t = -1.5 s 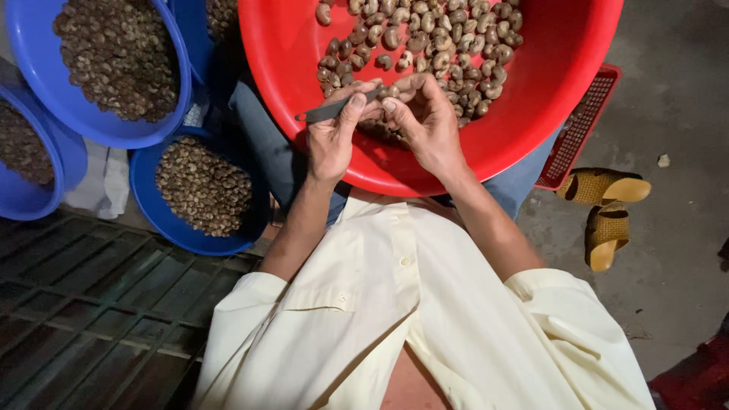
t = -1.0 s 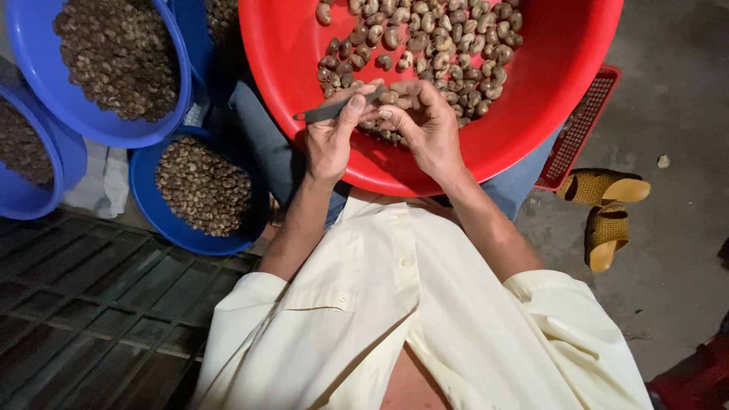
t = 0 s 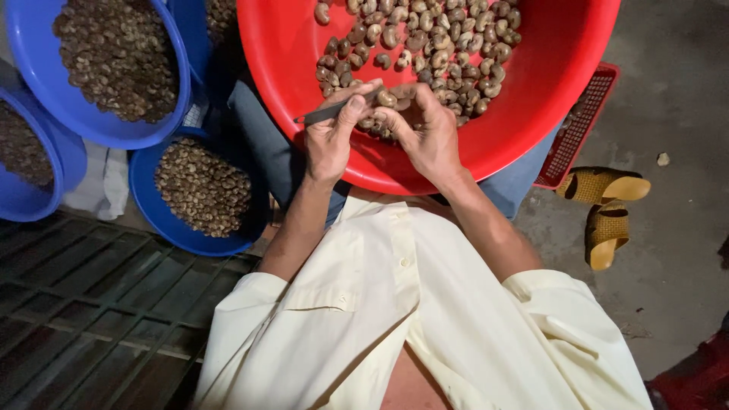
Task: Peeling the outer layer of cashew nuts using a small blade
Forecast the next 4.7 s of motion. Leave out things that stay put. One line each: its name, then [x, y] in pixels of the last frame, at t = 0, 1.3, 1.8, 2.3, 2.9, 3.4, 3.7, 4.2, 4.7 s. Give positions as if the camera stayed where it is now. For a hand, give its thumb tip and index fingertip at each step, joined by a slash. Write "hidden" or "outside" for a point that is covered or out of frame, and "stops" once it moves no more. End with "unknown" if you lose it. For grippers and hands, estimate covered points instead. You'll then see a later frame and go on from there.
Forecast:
brown cashew nut: [386, 99] [642, 105] hidden hidden hidden hidden hidden hidden hidden
brown cashew nut: hidden hidden hidden hidden [390, 85] [392, 93] [390, 96] [389, 102] [391, 104]
left hand: [359, 99]/[372, 89] [357, 99]/[369, 88] [349, 95]/[363, 83] [340, 94]/[353, 78] [365, 101]/[376, 84] [366, 110]/[380, 96] [366, 110]/[380, 98] [368, 108]/[380, 97] [372, 111]/[382, 99]
right hand: [379, 111]/[390, 92] [630, 107]/[639, 105] [549, 90]/[559, 77] [389, 116]/[383, 119] [396, 93]/[388, 65] [393, 110]/[389, 81] [389, 112]/[387, 85] [382, 117]/[391, 96] [381, 119]/[401, 96]

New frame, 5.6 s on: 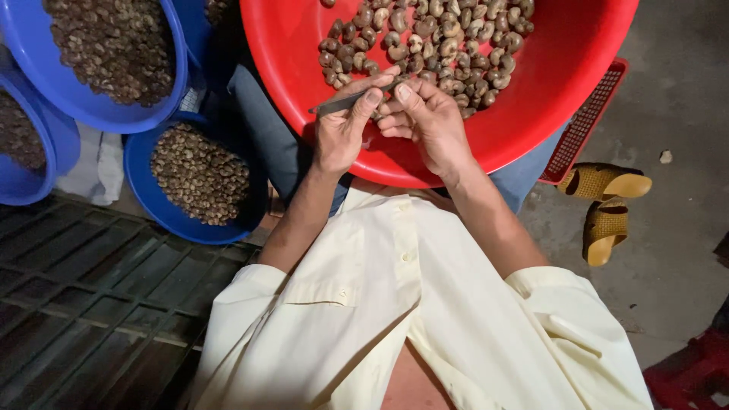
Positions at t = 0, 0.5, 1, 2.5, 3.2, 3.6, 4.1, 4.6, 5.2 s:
right hand: [401, 91]/[395, 97] [391, 101]/[390, 85] [400, 90]/[404, 69] [447, 48]/[464, 29] [411, 70]/[400, 70] [396, 90]/[402, 78] [391, 93]/[402, 78] [390, 93]/[407, 80] [402, 88]/[404, 70]

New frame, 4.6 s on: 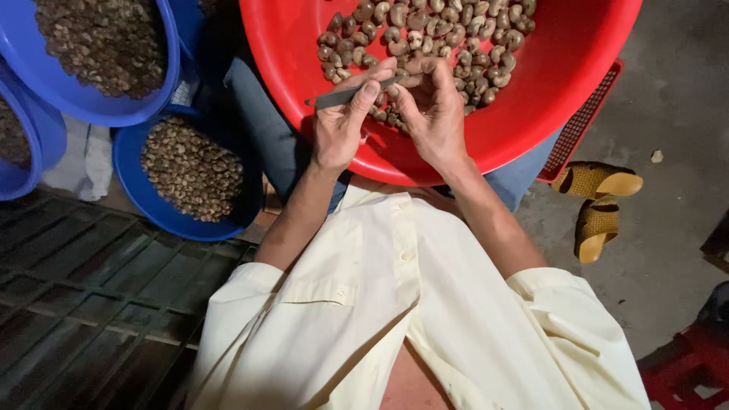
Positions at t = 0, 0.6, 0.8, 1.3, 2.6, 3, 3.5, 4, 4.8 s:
small dark blade: [351, 93] [351, 93] [351, 96] [347, 98] [351, 96] [353, 99] [354, 102] [356, 105] [306, 127]
brown cashew nut: [400, 76] [404, 71] [404, 70] [400, 77] [402, 81] [404, 82] [408, 85] [407, 90] [663, 78]
left hand: [374, 88]/[389, 74] [373, 87]/[386, 75] [375, 91]/[387, 73] [370, 92]/[386, 79] [372, 88]/[385, 76] [375, 92]/[389, 79] [377, 98]/[392, 82] [380, 104]/[396, 85] [350, 101]/[378, 91]
right hand: [392, 87]/[409, 74] [404, 82]/[406, 64] [394, 88]/[403, 56] [401, 96]/[393, 61] [397, 93]/[391, 63] [398, 92]/[391, 57] [403, 98]/[397, 50] [410, 97]/[397, 64] [641, 89]/[669, 59]

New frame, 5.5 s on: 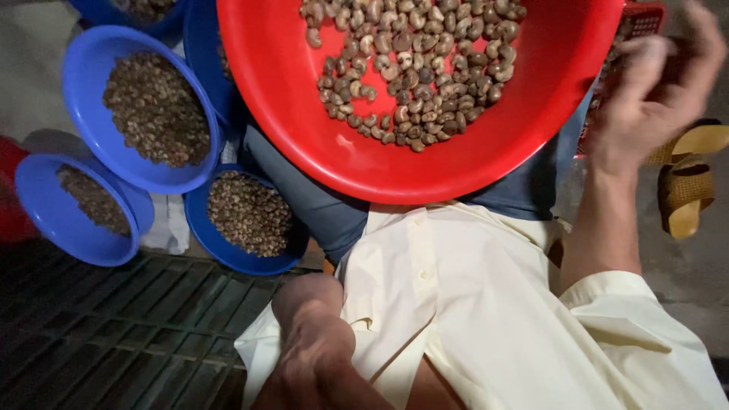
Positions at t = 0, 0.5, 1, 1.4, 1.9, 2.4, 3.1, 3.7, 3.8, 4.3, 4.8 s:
small dark blade: [297, 215] [295, 227] [328, 159] [345, 185] [357, 185] [368, 177] [357, 173] [360, 167] [360, 162] [362, 163] [365, 169]
brown cashew nut: hidden hidden [386, 116] [391, 155] [402, 153] [414, 150] [400, 150] [399, 148] [399, 148] [403, 147] [403, 144]
right hand: [653, 47]/[681, 14] [427, 79]/[403, 58] [382, 130]/[381, 107] [391, 168]/[386, 140] [401, 167]/[396, 139] [405, 162]/[410, 135] [399, 158]/[395, 139] [391, 162]/[396, 137] [391, 163]/[397, 138] [392, 161]/[401, 135] [400, 155]/[399, 129]

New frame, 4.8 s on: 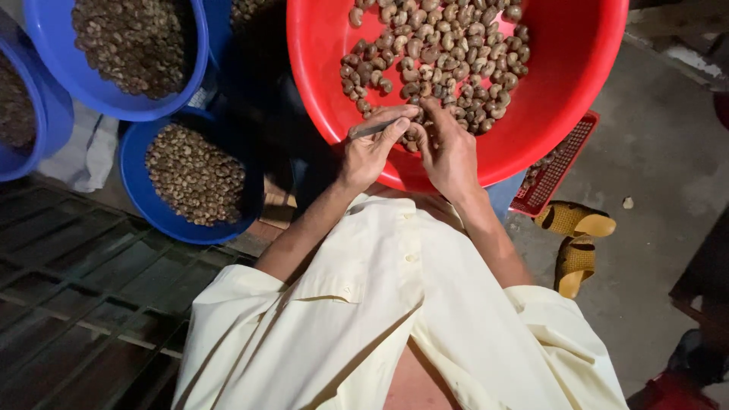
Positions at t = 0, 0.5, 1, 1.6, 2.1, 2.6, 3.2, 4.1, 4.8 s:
small dark blade: [379, 126] [374, 130] [374, 133] [373, 119] [364, 117] [358, 116] [348, 109] [379, 114] [379, 113]
brown cashew nut: [419, 116] [422, 115] [424, 117] [599, 139] hidden hidden hidden hidden hidden
left hand: [403, 121]/[413, 111] [399, 122]/[413, 111] [403, 127]/[414, 114] [393, 116]/[403, 107] [381, 111]/[394, 101] [374, 112]/[385, 98] [361, 103]/[373, 88] [402, 106]/[412, 93] [400, 108]/[413, 96]
right hand: [413, 126]/[421, 101] [426, 121]/[416, 106] [430, 123]/[416, 109] [593, 147]/[599, 133] [465, 88]/[462, 68] [402, 74]/[409, 52] [415, 59]/[413, 43] [420, 102]/[417, 82] [410, 115]/[419, 89]

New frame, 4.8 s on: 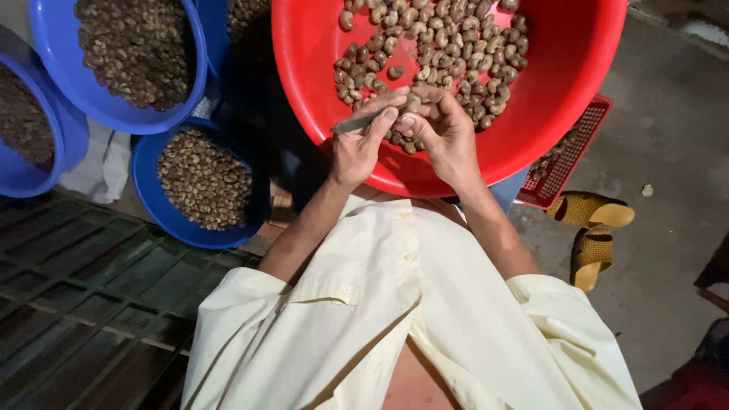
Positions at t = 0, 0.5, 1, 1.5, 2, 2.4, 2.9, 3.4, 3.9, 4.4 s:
right hand: [402, 118]/[410, 91] [405, 120]/[415, 90] [400, 123]/[406, 93] [409, 116]/[406, 97] [417, 111]/[402, 94] stops

